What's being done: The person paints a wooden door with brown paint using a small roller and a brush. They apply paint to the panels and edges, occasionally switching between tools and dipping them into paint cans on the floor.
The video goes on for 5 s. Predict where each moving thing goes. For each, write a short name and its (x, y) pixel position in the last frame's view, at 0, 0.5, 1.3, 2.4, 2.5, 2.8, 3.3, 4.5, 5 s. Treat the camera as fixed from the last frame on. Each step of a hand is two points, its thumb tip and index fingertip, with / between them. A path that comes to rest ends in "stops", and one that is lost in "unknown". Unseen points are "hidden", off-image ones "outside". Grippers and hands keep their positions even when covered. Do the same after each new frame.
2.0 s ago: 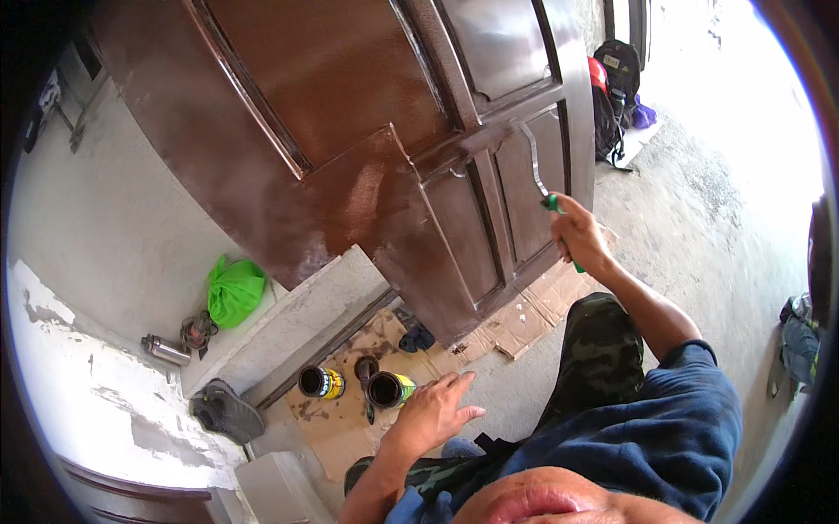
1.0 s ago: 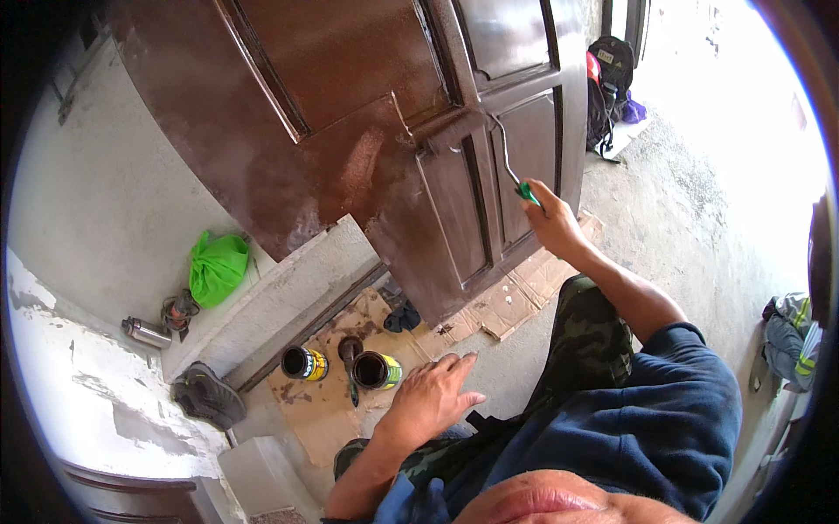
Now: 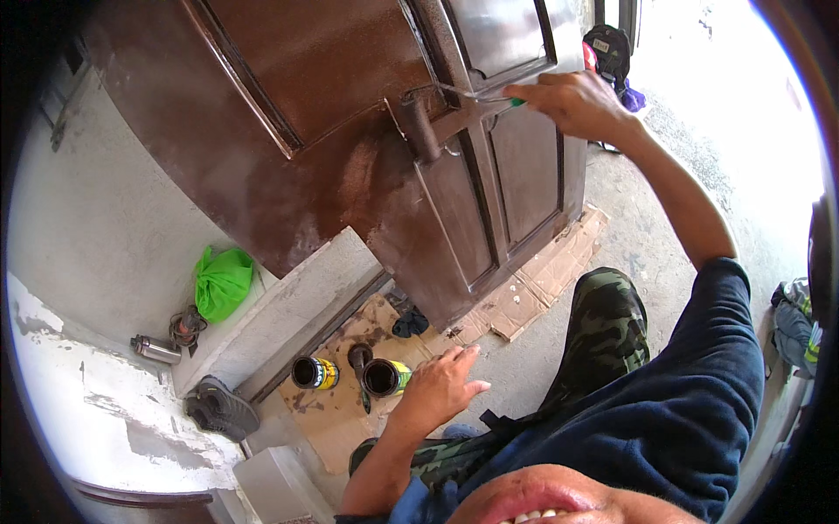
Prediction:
small paint roller with green handle: (472, 94) (519, 100) outside (509, 144) (511, 150) (514, 138) (509, 119) (529, 116) (471, 85)
left hand: (487, 384)/(471, 347) (482, 388)/(463, 347) (489, 376)/(474, 341) (492, 380)/(478, 344) (491, 380)/(477, 344) (497, 378)/(483, 341) stops
right hand: (538, 101)/(514, 88) (564, 124)/(545, 103) outside (527, 182)/(520, 166) (529, 186)/(523, 172) (528, 174)/(521, 157) (523, 160)/(517, 145) (564, 150)/(551, 129) (527, 102)/(502, 81)

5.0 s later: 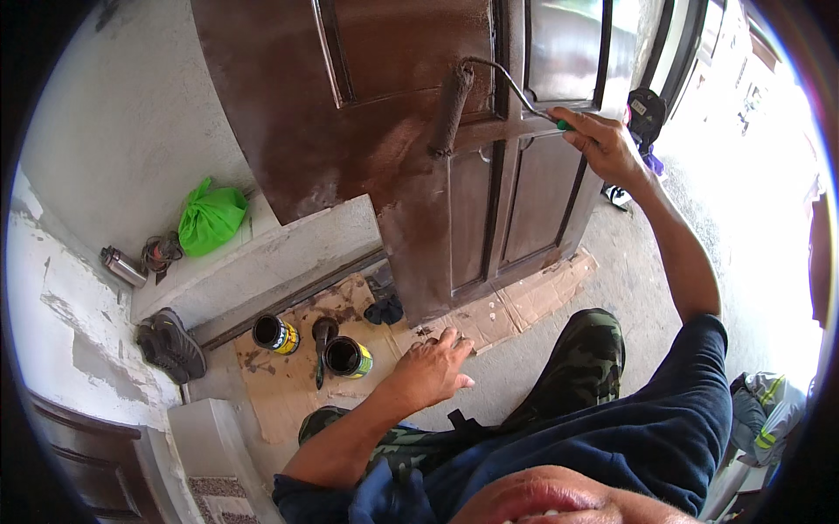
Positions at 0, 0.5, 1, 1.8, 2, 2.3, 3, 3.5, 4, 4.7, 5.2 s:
small paint roller with green handle: (524, 102) (545, 99) (487, 101) (478, 167) (479, 174) (473, 181) (468, 186) (439, 170) (472, 130) (533, 176) (540, 128)
left hand: (468, 383)/(465, 343) (469, 388)/(467, 344) (463, 389)/(459, 340) (470, 394)/(465, 348) (476, 393)/(469, 356) (477, 405)/(476, 362) (480, 406)/(478, 367) (479, 403)/(479, 365) (469, 391)/(466, 350) (462, 388)/(459, 348) (473, 389)/(471, 349)
right hand: (569, 134)/(554, 108) (584, 129)/(570, 107) (528, 126)/(509, 104) (500, 205)/(493, 180) (499, 209)/(494, 182) (491, 213)/(487, 186) (496, 226)/(489, 198) (477, 217)/(471, 190) (506, 180)/(501, 155) (561, 216)/(555, 190) (578, 162)/(572, 139)

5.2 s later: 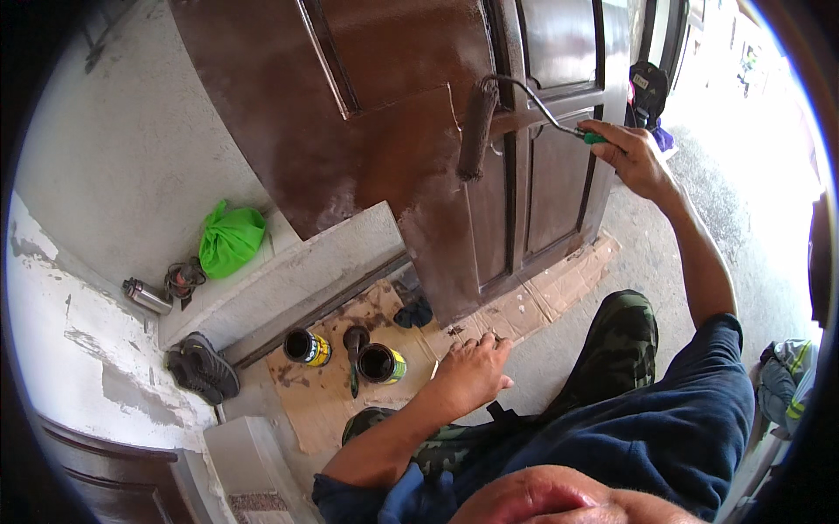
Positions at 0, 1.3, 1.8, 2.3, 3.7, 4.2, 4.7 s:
small paint roller with green handle: (548, 115) (470, 152) (457, 165) (470, 128) outside (585, 148) (522, 120)
left hand: (508, 384)/(503, 344) (512, 392)/(509, 353) (512, 389)/(510, 347) (510, 387)/(507, 344) (465, 358)/(451, 326) (475, 372)/(460, 338) (481, 367)/(468, 334)
right hand: (590, 145)/(581, 123) (474, 211)/(480, 229) (469, 217)/(474, 234) (494, 182)/(494, 197) outside (599, 182)/(595, 173) (576, 136)/(567, 118)

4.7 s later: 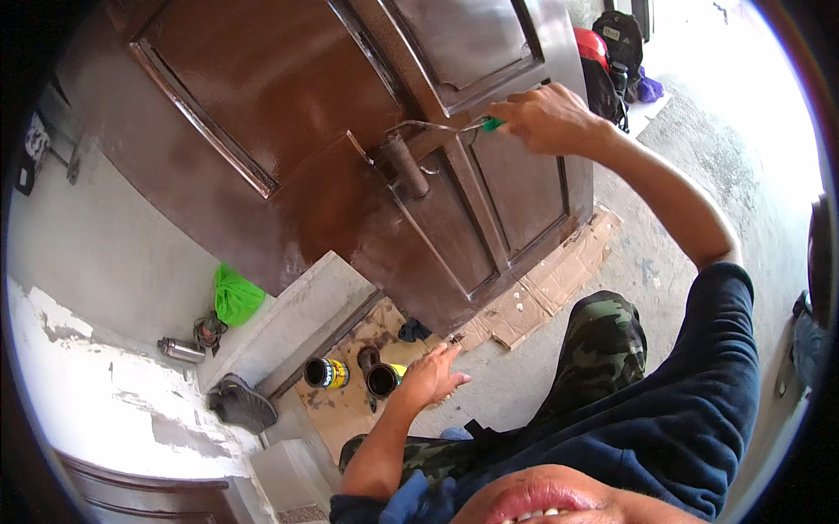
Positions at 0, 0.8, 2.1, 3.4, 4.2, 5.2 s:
small paint roller with green handle: (452, 128) (531, 88) (532, 61) (506, 88) (477, 131) (267, 33)
left hand: (467, 378)/(455, 346) (473, 380)/(459, 345) (471, 376)/(455, 338) (477, 381)/(469, 349) (483, 388)/(475, 354) (494, 406)/(493, 362)
right hand: (515, 128)/(502, 110) (581, 96)/(569, 82) (580, 68)/(568, 54) (557, 88)/(543, 72) (515, 168)/(510, 155) (293, 87)/(297, 77)

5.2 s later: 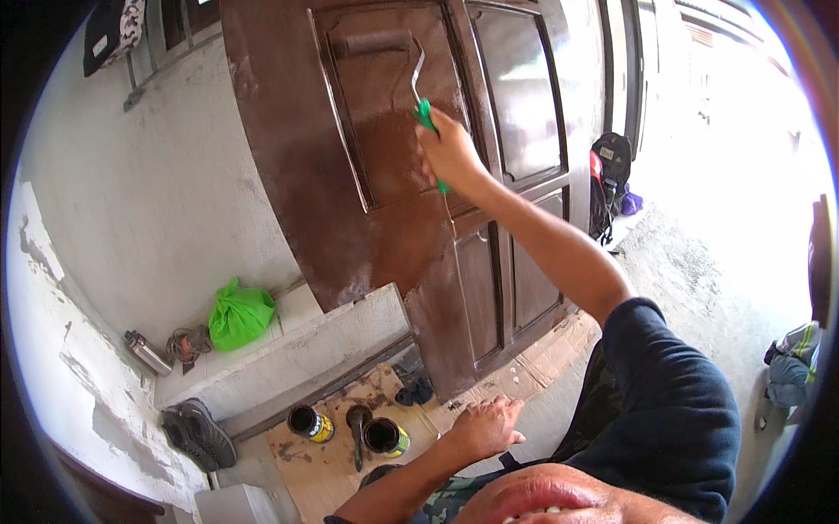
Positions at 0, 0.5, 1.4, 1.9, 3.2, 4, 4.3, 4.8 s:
small paint roller with green handle: (414, 83) (443, 207) (455, 219) (398, 65) (428, 47) (486, 205) (444, 55) (496, 175)
right hand: (419, 134)/(417, 127) (450, 255)/(449, 229) (466, 276)/(464, 249) (403, 115)/(405, 99) (434, 95)/(434, 83) (496, 248)/(496, 228) (451, 100)/(453, 93) (514, 215)/(512, 192)

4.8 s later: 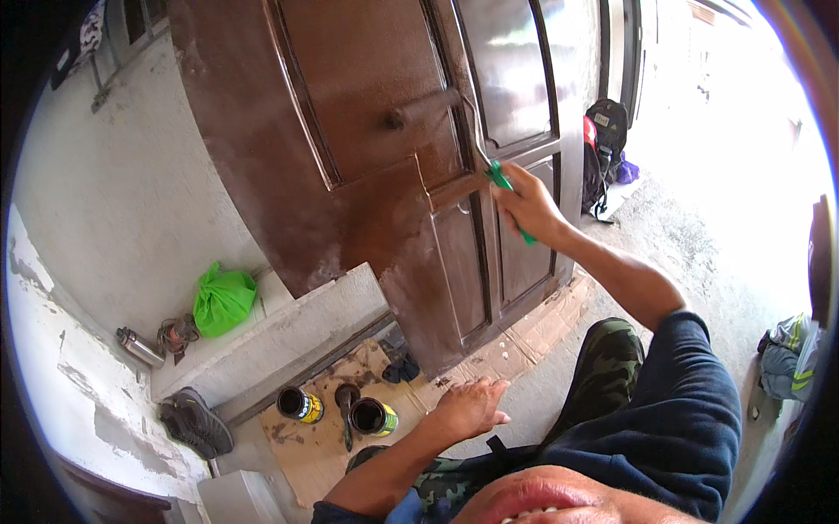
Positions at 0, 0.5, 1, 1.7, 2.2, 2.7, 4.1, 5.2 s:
small paint roller with green handle: (477, 141) (499, 108) (474, 114) (480, 115) (518, 94) outside (514, 187) (519, 79)
left hand: (505, 417)/(499, 386) (506, 420)/(501, 387) (505, 421)/(499, 390) (505, 417)/(501, 383) (502, 414)/(494, 379) (491, 410)/(487, 377) (494, 416)/(487, 384) (467, 414)/(449, 393)
right hand: (497, 186)/(495, 161) (543, 118)/(529, 104) (531, 113)/(511, 102) (531, 115)/(512, 102) (560, 119)/(549, 101) (431, 46)/(435, 34) (542, 239)/(537, 209) (533, 141)/(522, 127)

